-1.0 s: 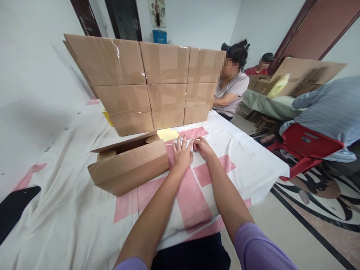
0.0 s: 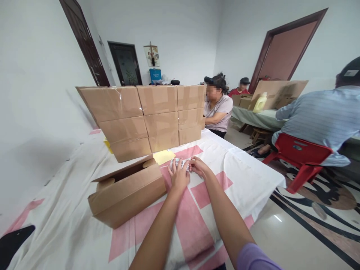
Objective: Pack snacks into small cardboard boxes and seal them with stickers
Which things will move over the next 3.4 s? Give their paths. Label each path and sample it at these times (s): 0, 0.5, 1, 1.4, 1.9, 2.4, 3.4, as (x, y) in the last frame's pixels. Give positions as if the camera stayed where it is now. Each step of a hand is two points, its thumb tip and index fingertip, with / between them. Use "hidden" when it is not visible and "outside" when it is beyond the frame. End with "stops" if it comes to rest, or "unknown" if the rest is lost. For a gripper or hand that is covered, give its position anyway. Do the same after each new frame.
small brown cardboard box: (129, 192) (129, 192) (140, 190) (143, 188) (152, 188) (154, 183) (153, 183)
small clear sticker: (189, 164) (190, 164) (194, 157) (168, 174) (158, 169) (162, 168) hidden
left hand: (187, 173)/(188, 161) (187, 173)/(188, 161) (131, 183)/(131, 169) (114, 198)/(121, 186) (151, 206)/(145, 189) (162, 207)/(153, 188) (162, 203)/(152, 188)
right hand: (189, 163)/(191, 159) (191, 163)/(193, 159) (189, 159)/(195, 157) (168, 177)/(176, 167) (166, 182)/(162, 166) (167, 177)/(156, 156) (150, 174)/(138, 156)

